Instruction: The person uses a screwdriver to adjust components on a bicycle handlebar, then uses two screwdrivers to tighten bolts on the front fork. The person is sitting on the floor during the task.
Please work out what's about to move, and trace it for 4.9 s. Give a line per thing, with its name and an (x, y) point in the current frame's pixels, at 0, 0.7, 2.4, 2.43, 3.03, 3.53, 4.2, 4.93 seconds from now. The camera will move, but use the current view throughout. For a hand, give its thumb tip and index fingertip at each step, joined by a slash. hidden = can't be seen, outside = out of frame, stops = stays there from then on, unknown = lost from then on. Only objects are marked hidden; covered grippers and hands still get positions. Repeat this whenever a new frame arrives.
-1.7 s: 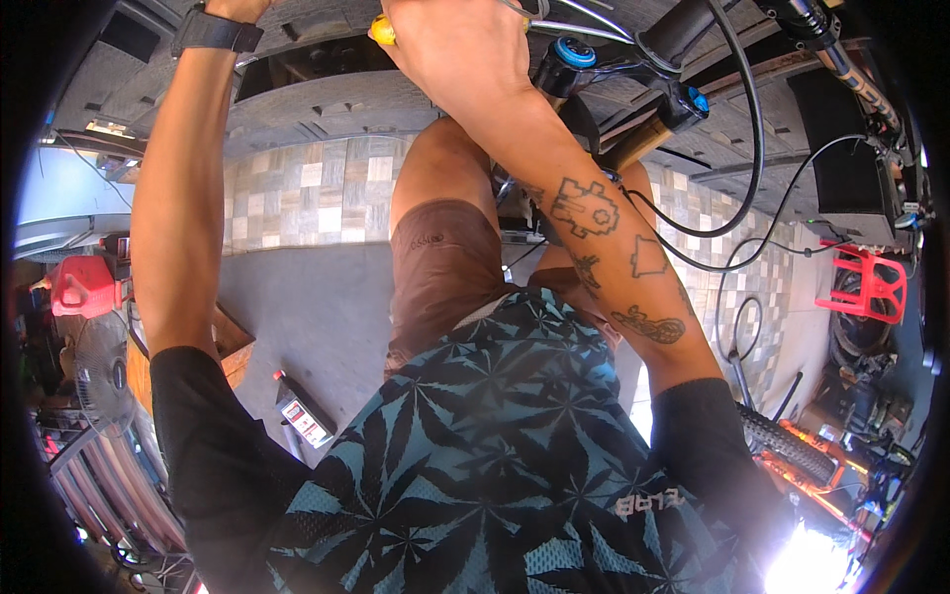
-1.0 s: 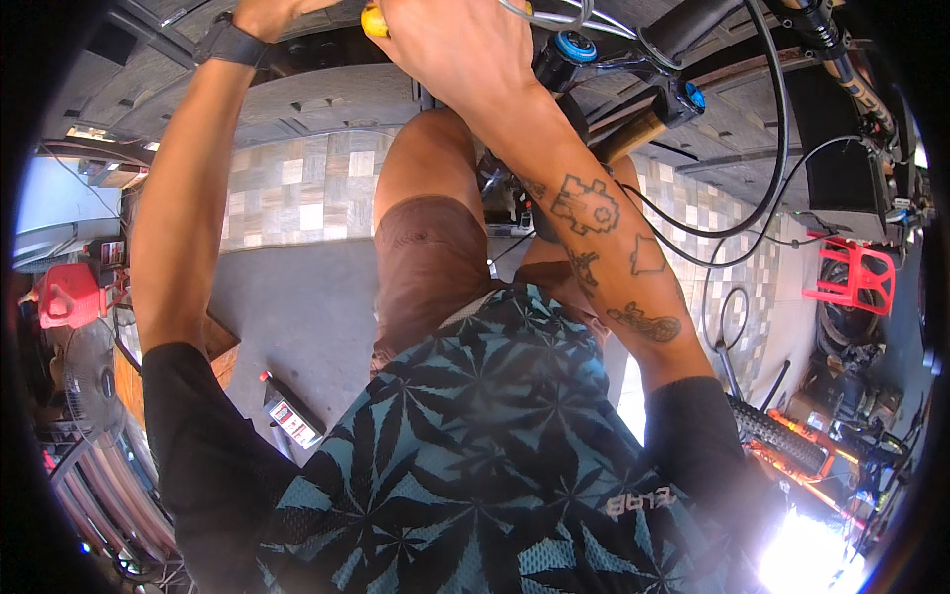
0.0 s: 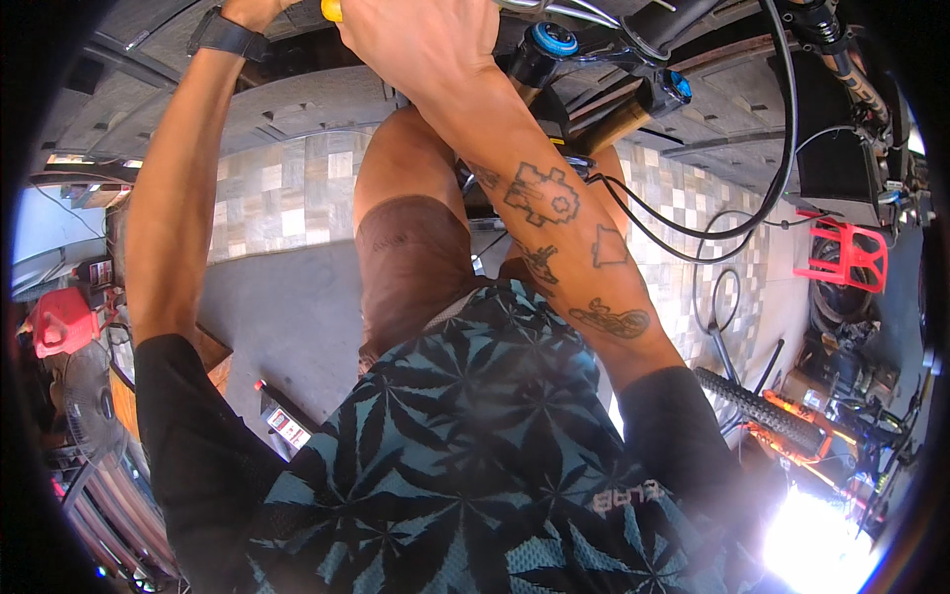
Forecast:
yellow and black screwdriver: (482, 4) (491, 10) (706, 124) (704, 123) (701, 121) (706, 125) (707, 130) (707, 133)
yellow and black screwdriver: hidden hidden (887, 351) hidden (743, 165) (732, 160) (719, 169) (704, 184)
right hand: outside (353, 13)/outside (771, 175)/(743, 167) (769, 174)/(742, 166) (763, 178)/(744, 185) (769, 184)/(749, 191) (774, 185)/(754, 193) (782, 193)/(761, 201)

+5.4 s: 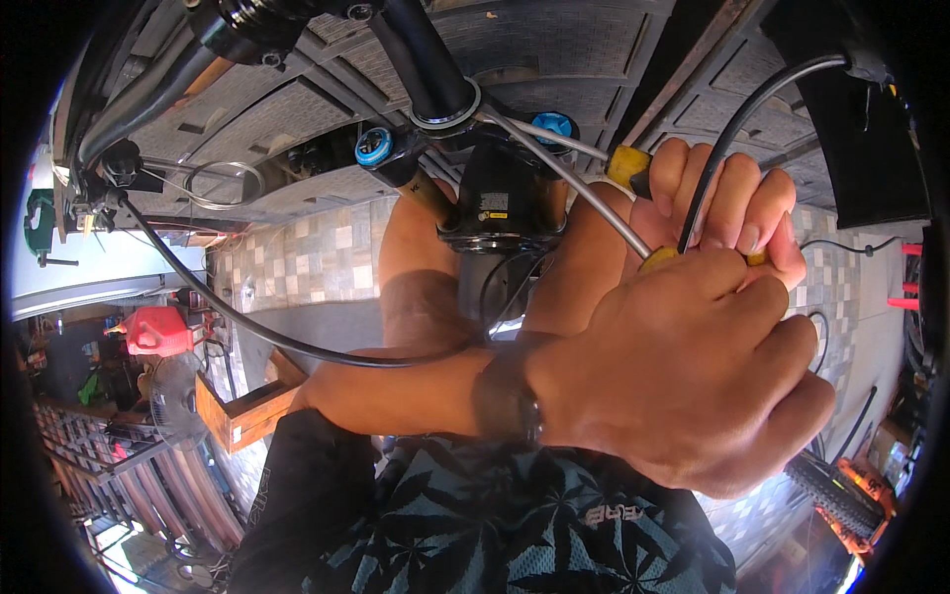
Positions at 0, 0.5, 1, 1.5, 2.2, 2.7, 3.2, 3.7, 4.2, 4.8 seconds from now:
yellow and black screwdriver: (631, 168) (629, 169) (633, 175) (634, 173) (629, 167) (633, 163) (703, 186) (716, 181) (302, 452) (170, 173)
yellow and black screwdriver: (658, 260) (650, 240) (670, 289) (671, 296) (657, 306) (647, 296) (444, 449) (354, 381) (252, 291) (242, 446)
bicycle fork with handlebar: (425, 65) (425, 65) (425, 65) (425, 65) (425, 65) (425, 65) (425, 65) (425, 65) (363, 204) (256, 298)
left hand: (762, 410)/(742, 373) (764, 403)/(746, 363) (775, 409)/(751, 371) (760, 401)/(734, 366) (737, 393)/(702, 383) (713, 385)/(684, 383) (241, 399)/(221, 475) (166, 112)/(328, 88) (119, 226)/(157, 182) (125, 356)/(162, 334)
right hand: (798, 231)/(755, 255) (804, 234)/(763, 258) (798, 238)/(755, 261) (796, 236)/(764, 261) (792, 225)/(760, 249) (798, 217)/(763, 241) (835, 261)/(795, 272) (822, 97)/outside (208, 568)/(190, 423) (151, 277)/(175, 193)

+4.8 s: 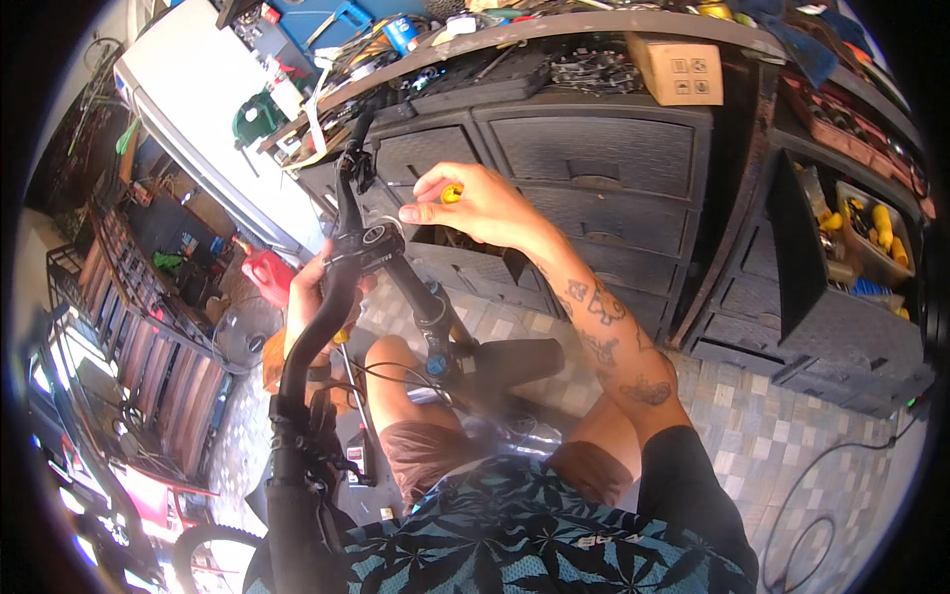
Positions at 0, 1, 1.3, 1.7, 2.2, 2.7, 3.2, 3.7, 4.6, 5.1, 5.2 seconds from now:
yellow and black screwdriver: (433, 190) (328, 365) (340, 397) (366, 385) (392, 373) (548, 257) (552, 258) (454, 313) (476, 327) stops
yellow and black screwdriver: (341, 342) hidden hidden hidden (327, 376) (440, 228) (402, 212) (336, 277) (400, 297) (403, 313) (403, 321)
bicycle fork with handlebar: (408, 285) (326, 409) (338, 423) (365, 409) (388, 379) (524, 260) (529, 226) stops
left hand: (323, 242)/(355, 253) (253, 318)/(278, 317) (240, 409)/(248, 386) (257, 463)/(230, 413) (261, 347)/(264, 326) (406, 164)/(424, 171) (346, 162)/(367, 166) (248, 258)/(273, 282) (283, 306)/(321, 323) (294, 340)/(332, 347) (297, 348)/(334, 354)
right hand: (404, 219)/(423, 199) (312, 404)/(296, 325) (323, 422)/(314, 339) (338, 408)/(344, 311) (362, 373)/(413, 279) (492, 246)/(541, 220) (523, 187)/(540, 207) (373, 359)/(406, 369) (380, 375)/(418, 372) (388, 352)/(422, 370) (385, 350)/(419, 368)

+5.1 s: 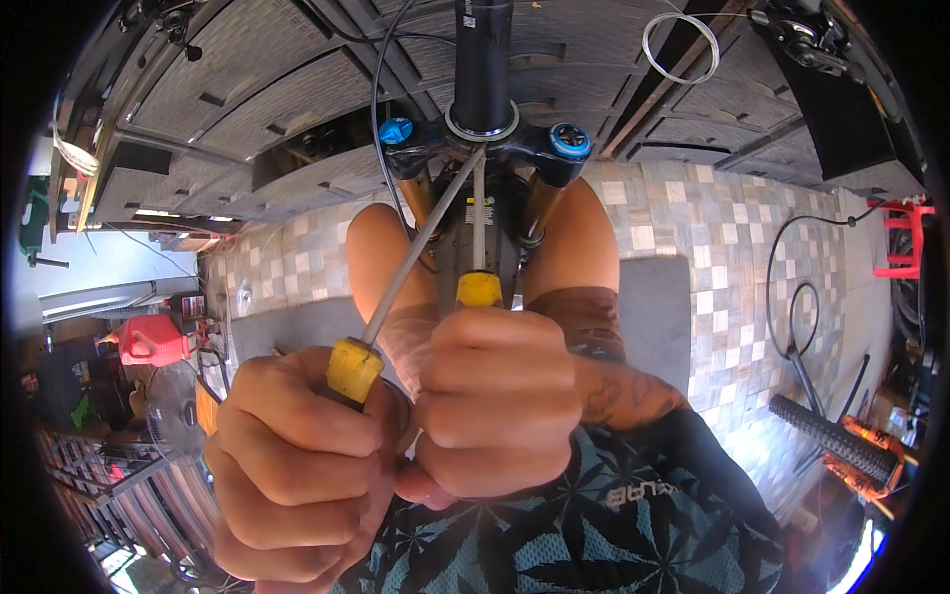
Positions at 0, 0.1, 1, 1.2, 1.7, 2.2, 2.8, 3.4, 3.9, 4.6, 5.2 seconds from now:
yellow and black screwdriver: (478, 291) (478, 293) (481, 307) (476, 306) (477, 311) (480, 313) (443, 377) hidden hidden hidden hidden
yellow and black screwdriver: (353, 367) (360, 372) (369, 374) (371, 370) (369, 375) (392, 357) (376, 358) hidden hidden hidden hidden
left hand: outside/(330, 548) outside/(336, 542) (342, 497)/(342, 399) (357, 474)/(334, 368) (355, 431)/(328, 344) (388, 384)/(368, 328) (378, 370)/(413, 362) unknown
right hand: (394, 455)/(449, 420) (388, 457)/(444, 421) (370, 497)/(421, 426) (371, 506)/(406, 423) (386, 493)/(413, 427) (391, 470)/(420, 425) (449, 542)/(453, 503) unknown

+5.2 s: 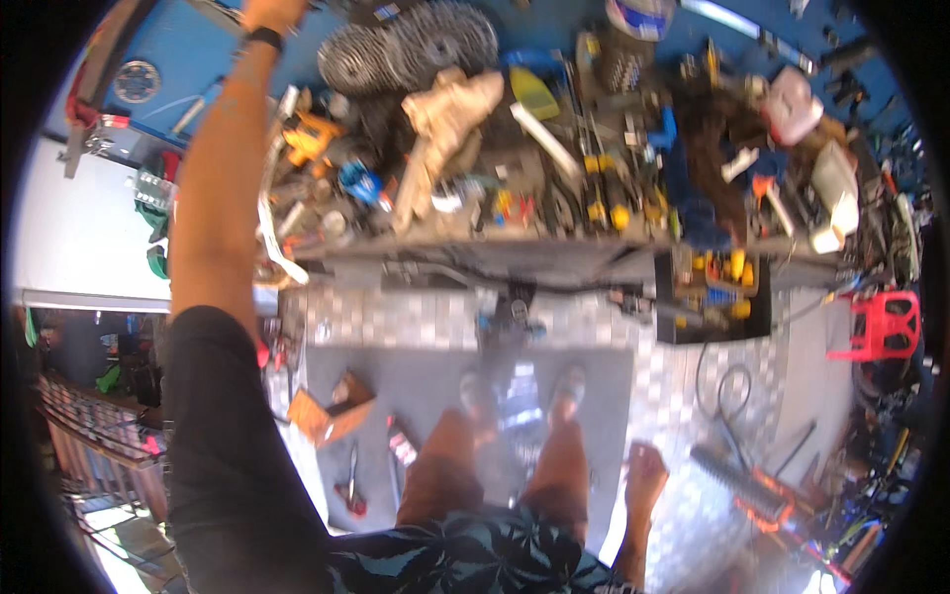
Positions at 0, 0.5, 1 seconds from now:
small dark hand tool: hidden (257, 173) (579, 356)
left hand: outside (238, 201)/(235, 173) (524, 339)/(561, 345)
right hand: (636, 448)/(635, 447) (608, 389)/(612, 365) (585, 351)/(571, 358)

